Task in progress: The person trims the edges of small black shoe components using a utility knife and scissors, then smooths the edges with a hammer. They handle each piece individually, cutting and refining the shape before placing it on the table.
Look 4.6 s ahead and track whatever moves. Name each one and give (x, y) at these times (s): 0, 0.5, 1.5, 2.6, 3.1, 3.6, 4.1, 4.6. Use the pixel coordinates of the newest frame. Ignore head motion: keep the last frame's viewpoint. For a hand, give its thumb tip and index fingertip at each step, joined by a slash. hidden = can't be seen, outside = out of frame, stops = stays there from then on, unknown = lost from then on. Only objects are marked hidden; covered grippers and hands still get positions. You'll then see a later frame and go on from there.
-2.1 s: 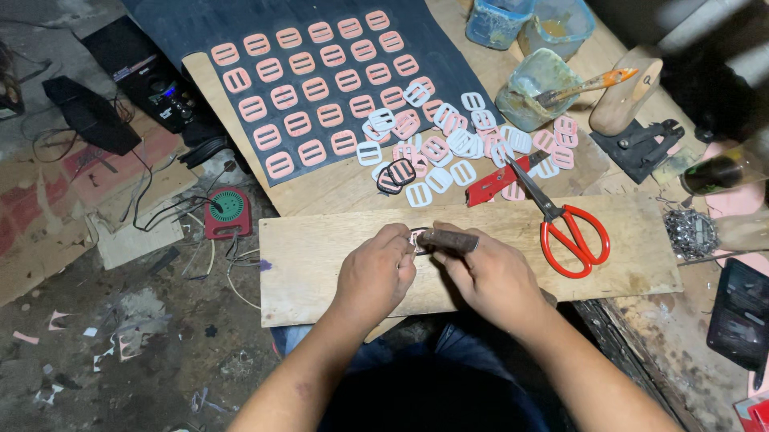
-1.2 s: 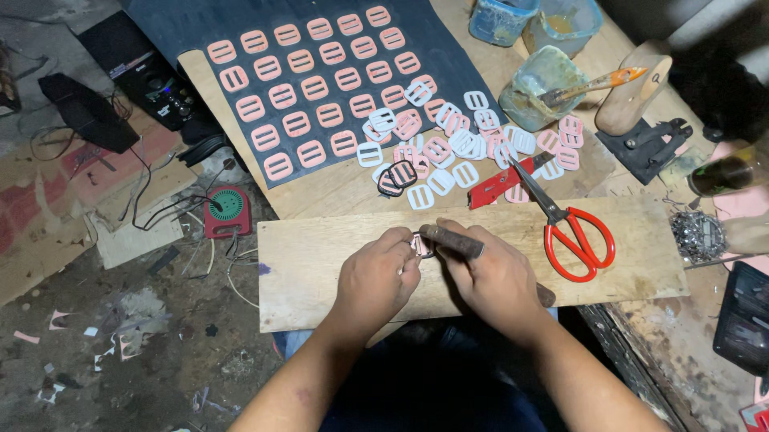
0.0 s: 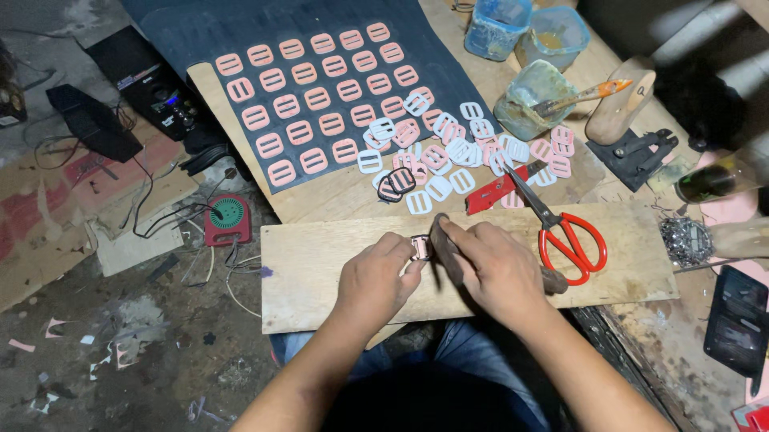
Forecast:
hammer with wooden handle: (471, 262) (492, 267) (499, 266) (499, 266) (492, 266) (573, 239) (624, 218) (637, 237)
black-covered buckle piece: (421, 247) (418, 236) (532, 63) hidden hidden hidden hidden hidden
black-covered buckle piece: (402, 180) (402, 180) (402, 180) (413, 200) (420, 225) (416, 228) (410, 227) (409, 221)
left hand: (418, 266)/(413, 255) (403, 235)/(412, 248) (428, 232)/(417, 240) (404, 207)/(400, 199) (410, 227)/(408, 205) (407, 231)/(414, 206) (410, 234)/(411, 219) (408, 224)/(409, 203)
right hand: (452, 261)/(444, 226) (458, 272)/(452, 238) (548, 53)/(543, 53) (424, 206)/(426, 195) (477, 280)/(479, 250) (557, 245)/(571, 225) (605, 216)/(629, 205) (560, 255)/(575, 238)

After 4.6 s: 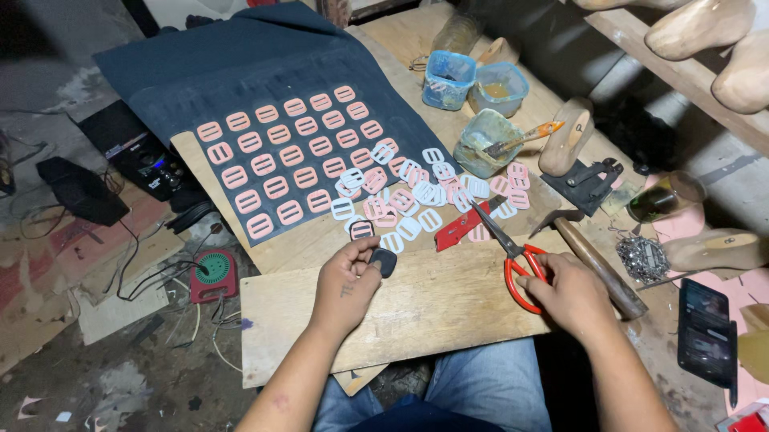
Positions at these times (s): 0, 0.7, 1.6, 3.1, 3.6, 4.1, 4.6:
red-handled scissors: (515, 253) (461, 320) (455, 321) (455, 329) stops
black-covered buckle piece: (382, 262) (400, 257) (397, 262) (393, 262) (390, 267) (387, 257) (387, 265)
left hand: (379, 265)/(379, 244) (389, 257)/(390, 246) (383, 258)/(394, 252) (372, 248)/(391, 258) (377, 251)/(387, 270) (378, 263)/(374, 252) (375, 258)/(386, 263)
right hand: (526, 282)/(539, 264) (469, 335)/(455, 333) (461, 340)/(456, 338) (465, 338)/(451, 343) (457, 349)/(456, 343) (457, 341)/(447, 341) (463, 340)/(449, 345)

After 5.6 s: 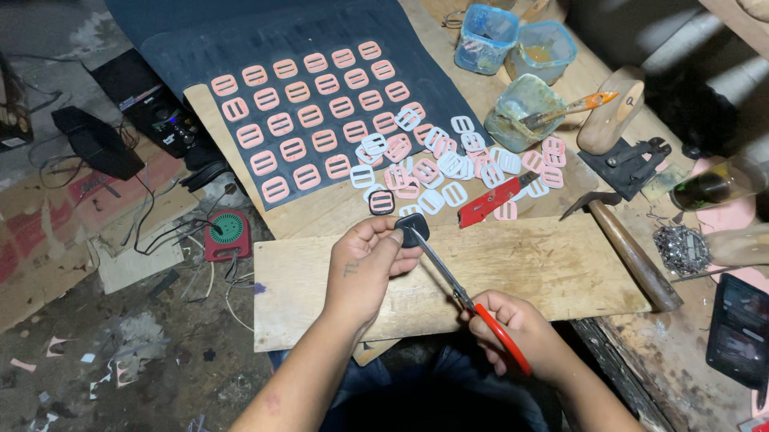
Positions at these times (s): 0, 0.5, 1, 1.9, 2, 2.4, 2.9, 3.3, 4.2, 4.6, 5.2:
red-handled scissors: (467, 304) (466, 308) (465, 303) (468, 312) (470, 308) (465, 302) (463, 303) (498, 260) (512, 244) stops
black-covered buckle piece: (412, 230) (415, 237) (413, 237) (403, 242) (403, 241) (406, 240) (407, 243) (401, 239) (444, 281) (439, 288) (454, 276)
left hand: (397, 233)/(404, 227) (397, 235)/(404, 237) (394, 233)/(401, 236) (389, 229)/(402, 238) (390, 227)/(401, 237) (390, 225)/(402, 237) (391, 229)/(401, 240) (394, 240)/(399, 226) (444, 297)/(447, 278) (443, 299)/(445, 272) (447, 300)/(456, 282)
right hand: (471, 323)/(468, 325) (469, 321)/(460, 324) (468, 324)/(467, 326) (471, 328)/(463, 325) (473, 326)/(465, 324) (468, 324)/(471, 325) (467, 330)/(470, 326) (503, 288)/(523, 266) (452, 291)/(449, 273) (458, 301)/(449, 282) (465, 291)/(448, 282)

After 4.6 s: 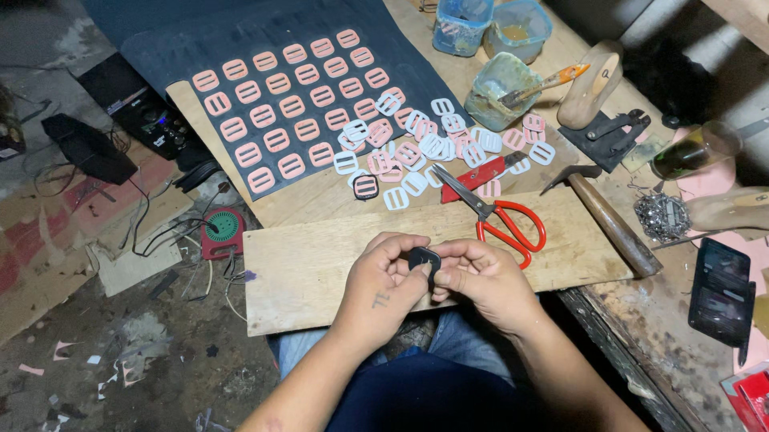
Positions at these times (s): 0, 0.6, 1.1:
black-covered buckle piece: (422, 262) (435, 248) (423, 260)

